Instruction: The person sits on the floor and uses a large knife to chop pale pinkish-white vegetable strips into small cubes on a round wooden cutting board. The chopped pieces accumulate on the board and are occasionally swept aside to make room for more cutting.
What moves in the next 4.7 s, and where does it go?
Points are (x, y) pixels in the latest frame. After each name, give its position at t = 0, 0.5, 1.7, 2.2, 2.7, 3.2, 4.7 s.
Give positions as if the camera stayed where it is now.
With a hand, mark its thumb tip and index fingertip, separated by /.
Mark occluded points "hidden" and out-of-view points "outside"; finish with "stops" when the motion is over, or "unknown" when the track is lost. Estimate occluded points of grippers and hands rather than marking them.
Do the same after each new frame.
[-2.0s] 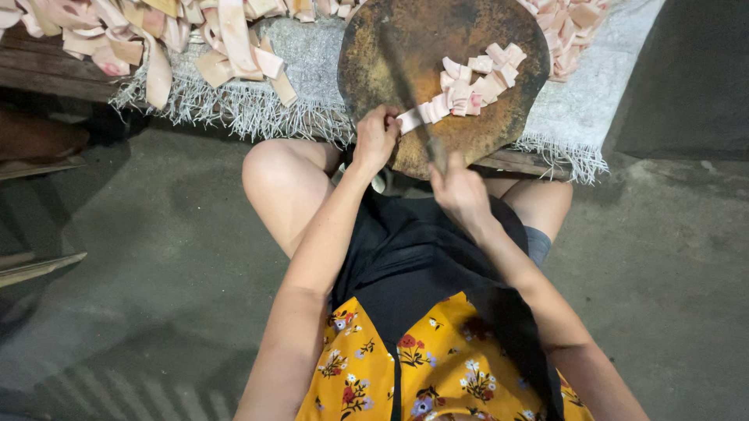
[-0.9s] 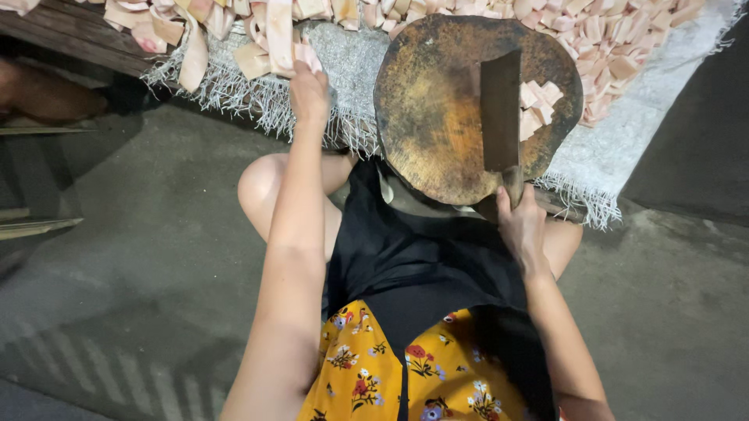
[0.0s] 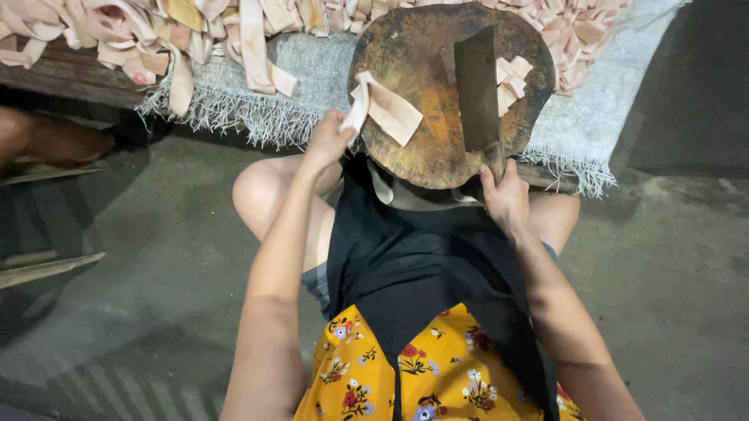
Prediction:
large cleaver with wooden handle: (480, 101) (479, 99) (467, 95) (407, 125) (420, 128) (448, 100) (484, 117)
long folded pale pink strip: (379, 103) (390, 107) (398, 124) (385, 127) (377, 116) (390, 130) (385, 90)
short pale pink strip: hidden hidden (421, 98) (421, 98) (421, 98) (417, 101) (441, 87)
left hand: (357, 125)/(348, 113) (367, 78)/(365, 61) (372, 112)/(367, 97) (367, 118)/(360, 106) (368, 99)/(362, 93) (389, 103)/(372, 79) (426, 126)/(417, 108)
right hand: (482, 165)/(499, 163) (481, 167)/(496, 170) (471, 172)/(485, 171) (427, 183)/(446, 181) (444, 188)/(462, 183) (460, 166)/(476, 166) (499, 178)/(516, 182)

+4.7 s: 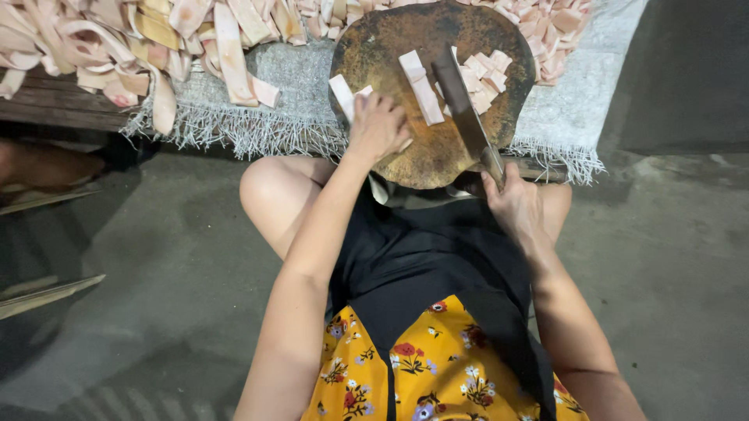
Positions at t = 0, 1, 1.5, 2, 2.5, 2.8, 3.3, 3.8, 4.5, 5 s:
large cleaver with wooden handle: (466, 115) (458, 87) (426, 85) (425, 71) (480, 70) (429, 97) (428, 82) (441, 86) (457, 104) (424, 89)
long folded pale pink strip: (365, 96) (359, 101) (359, 101) (359, 101) (359, 101) (359, 101) (359, 101) (380, 130) (401, 108) (403, 116)
short pale pink strip: (421, 88) (407, 110) (398, 113) (406, 114) (418, 111) (420, 118) (418, 116) (415, 112) hidden hidden
left hand: (410, 128)/(400, 110) (378, 116)/(375, 108) (382, 119)/(376, 113) (389, 121)/(383, 116) (405, 116)/(402, 110) (406, 118)/(401, 110) (402, 114)/(400, 112) (369, 102)/(357, 79) (379, 113)/(376, 108) (380, 121)/(375, 117)
right hand: (485, 175)/(503, 178) (473, 161)/(486, 155) (444, 149)/(464, 148) (437, 144)/(461, 136) (480, 142)/(496, 138) (444, 158)/(466, 152) (443, 156)/(459, 158) (457, 160)/(474, 158) (468, 167)/(481, 169) (439, 151)/(461, 149)

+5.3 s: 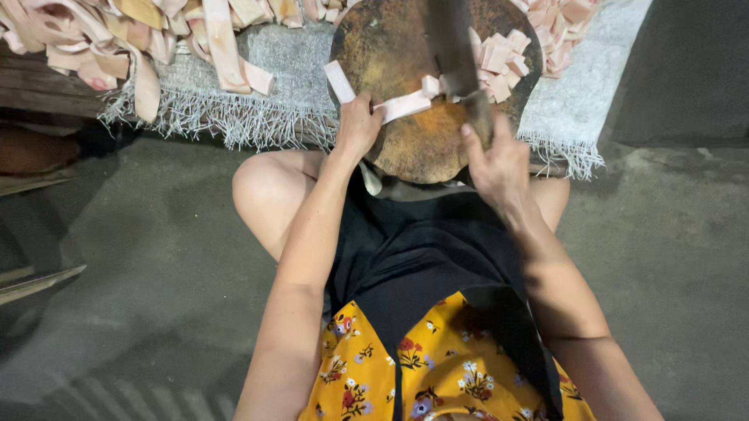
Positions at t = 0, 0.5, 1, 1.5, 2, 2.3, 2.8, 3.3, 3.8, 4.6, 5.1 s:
large cleaver with wooden handle: (456, 58) (434, 81) (417, 87) (412, 78) (436, 83) (405, 131) (456, 98) (454, 59) (452, 62) (423, 72) (428, 68)
long folded pale pink strip: (404, 106) (407, 111) (407, 110) (407, 109) (388, 106) hidden hidden hidden hidden hidden hidden
short pale pink strip: (339, 83) (339, 83) (339, 83) (339, 83) (354, 99) (359, 100) (429, 104) (403, 111) (395, 111) (404, 112) (396, 113)
left hand: (381, 109)/(376, 106) (388, 111)/(381, 106) (391, 109)/(386, 107) (393, 111)/(386, 106) (340, 78)/(336, 75) (371, 129)/(354, 123) (386, 112)/(380, 98) (374, 119)/(368, 115) (379, 118)/(372, 110) (387, 117)/(381, 111) (382, 108)/(380, 105)
right hand: (470, 130)/(483, 121) (452, 149)/(470, 151) (435, 149)/(455, 146) (433, 152)/(455, 146) (454, 165)/(470, 158) (435, 190)/(453, 183) (467, 162)/(486, 161) (462, 141)/(481, 130) (462, 138)/(481, 135) (438, 148)/(461, 141) (444, 152)/(460, 140)

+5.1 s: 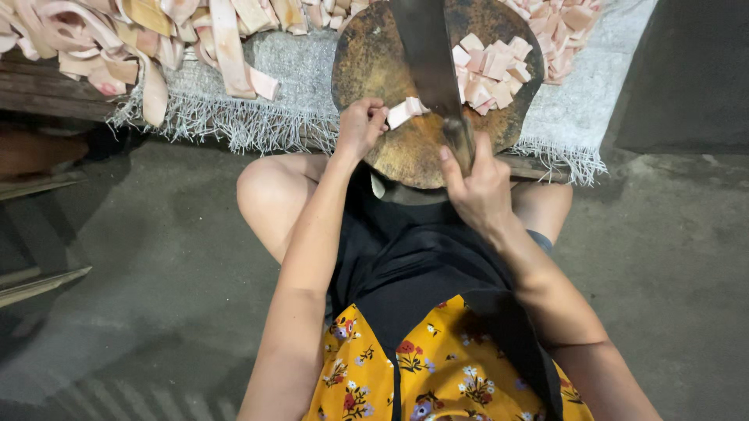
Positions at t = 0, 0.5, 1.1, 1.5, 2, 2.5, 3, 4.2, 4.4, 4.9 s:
large cleaver with wooden handle: (433, 70) (410, 87) (540, 84) (497, 4) outside (462, 71) (482, 92) (450, 92) (460, 91) (438, 98)
wide pale pink strip: (228, 49) (228, 49) (228, 49) (228, 49) (228, 49) (228, 49) (224, 31) (408, 125) stops
heap of chopped pale pink cubes: (490, 74) (490, 74) (500, 66) outside hidden hidden hidden hidden hidden hidden
left hand: (385, 109)/(383, 106) (401, 131)/(394, 121) (501, 121)/(490, 75) (460, 10)/outside unknown
right hand: (448, 153)/(463, 142) (432, 155)/(444, 162) (516, 154)/(530, 161) (481, 91)/(497, 96) (478, 63)/(489, 67) (469, 146)/(488, 148) (485, 169)/(503, 166) (464, 157)/(485, 155) (475, 151)/(493, 151) (457, 161)/(482, 152)

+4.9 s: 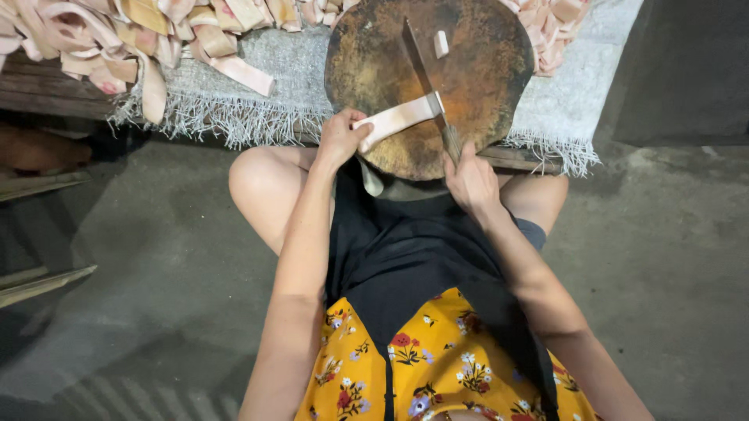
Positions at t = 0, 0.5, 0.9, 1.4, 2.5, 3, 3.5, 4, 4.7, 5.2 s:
large cleaver with wooden handle: (428, 89) (460, 78) (468, 82) (469, 81) (472, 81) (478, 83) (475, 85) (449, 78) (438, 68) (423, 75)
wide pale pink strip: (397, 119) (394, 112) (377, 112) (375, 111) (380, 110) (390, 108) (390, 108) (394, 105) (393, 113) (395, 112)
left hand: (369, 127)/(361, 119) (367, 114)/(366, 95) (422, 115)/(433, 105) (433, 111)/(431, 103) (441, 119)/(438, 114) (383, 183)/(386, 177) (358, 159)/(363, 158) (369, 120)/(359, 109) (372, 116)/(363, 112) (379, 116)/(369, 110)
right hand: (448, 151)/(473, 142) (475, 144)/(491, 145) (477, 148)/(488, 153) (477, 146)/(489, 151) (479, 148)/(491, 150) (481, 146)/(493, 147) (480, 147)/(492, 150) (463, 148)/(479, 146) (455, 137)/(471, 134) (441, 140)/(463, 139)

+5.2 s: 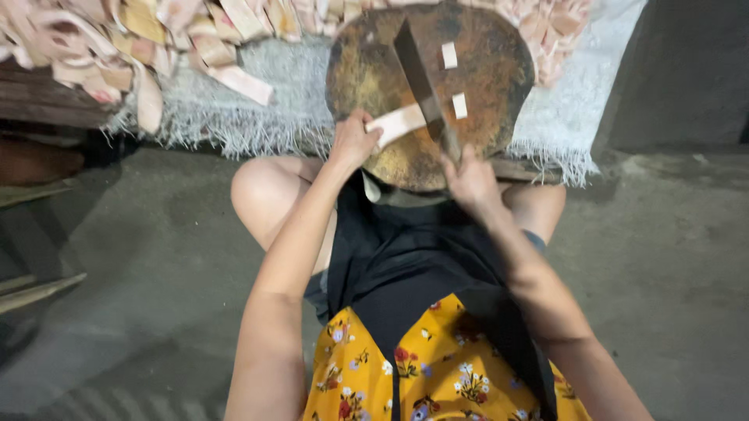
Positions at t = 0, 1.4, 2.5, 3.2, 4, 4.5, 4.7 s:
large cleaver with wooden handle: (424, 89) (427, 89) (443, 76) (452, 79) (392, 65) (437, 81) (402, 133)
wide pale pink strip: (396, 124) (398, 120) (403, 122) (403, 124) (402, 122) (407, 107) (407, 107)
left hand: (380, 128)/(370, 122) (389, 121)/(378, 117) (394, 121)/(386, 117) (380, 115)/(375, 106) (398, 122)/(394, 117) (379, 111)/(373, 83) (314, 94)/(292, 76)
right hand: (442, 152)/(463, 151) (445, 154)/(459, 154) (444, 156)/(459, 150) (439, 161)/(458, 153) (409, 118)/(425, 107) (456, 166)/(470, 160) (442, 190)/(456, 185)

